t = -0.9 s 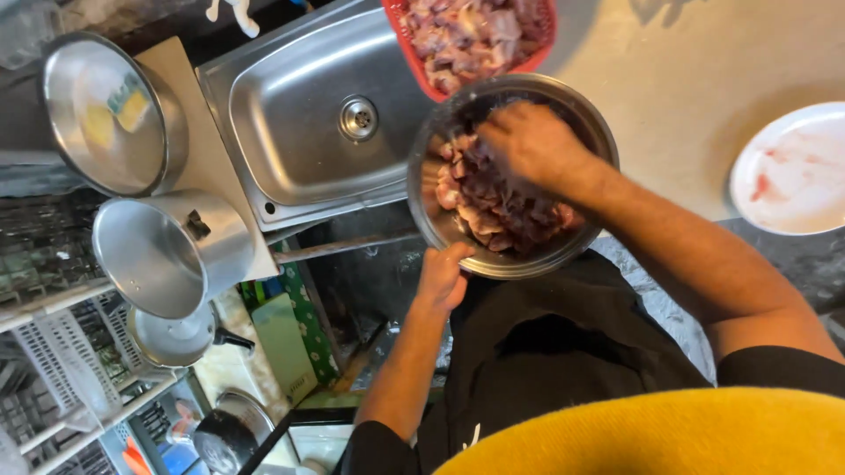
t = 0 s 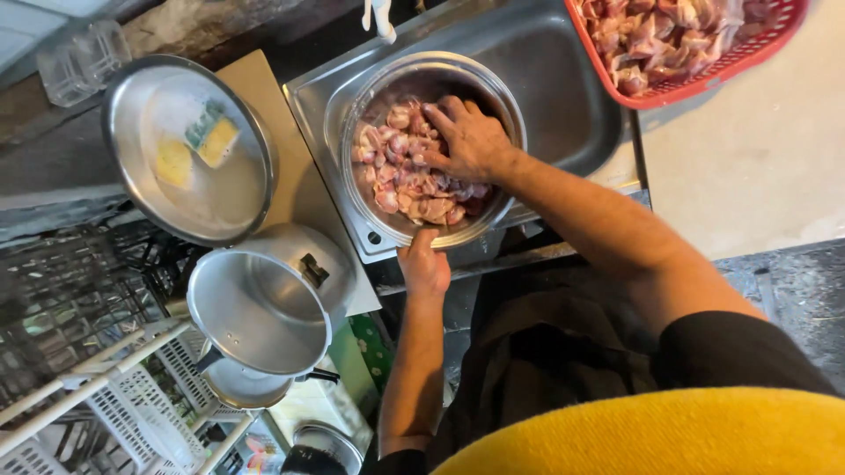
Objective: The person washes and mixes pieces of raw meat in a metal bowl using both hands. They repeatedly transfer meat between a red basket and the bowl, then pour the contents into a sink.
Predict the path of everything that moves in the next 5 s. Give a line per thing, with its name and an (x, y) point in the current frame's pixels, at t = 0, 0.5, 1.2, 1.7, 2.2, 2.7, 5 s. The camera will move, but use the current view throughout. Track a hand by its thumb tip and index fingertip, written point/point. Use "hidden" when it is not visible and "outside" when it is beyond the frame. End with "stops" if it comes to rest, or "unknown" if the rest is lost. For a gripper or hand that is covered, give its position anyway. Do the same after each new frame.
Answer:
steel mixing bowl: (433, 149) (455, 138) (480, 133) (470, 153) (414, 162) (401, 170) outside
pile of raw meat pieces: (416, 165) (433, 155) (511, 148) (534, 133) (511, 138) (523, 134) (522, 131)
left hand: (438, 232)/(413, 210) (441, 214)/(414, 192) (438, 201)/(408, 185) (410, 225)/(380, 210) (405, 223)/(354, 226) (406, 229)/(347, 241) (489, 154)/(494, 125)
right hand: (420, 158)/(426, 106) (434, 137)/(444, 95) (458, 130)/(459, 114) (465, 150)/(470, 156) (455, 148)/(456, 99) (511, 167)/(503, 170) outside

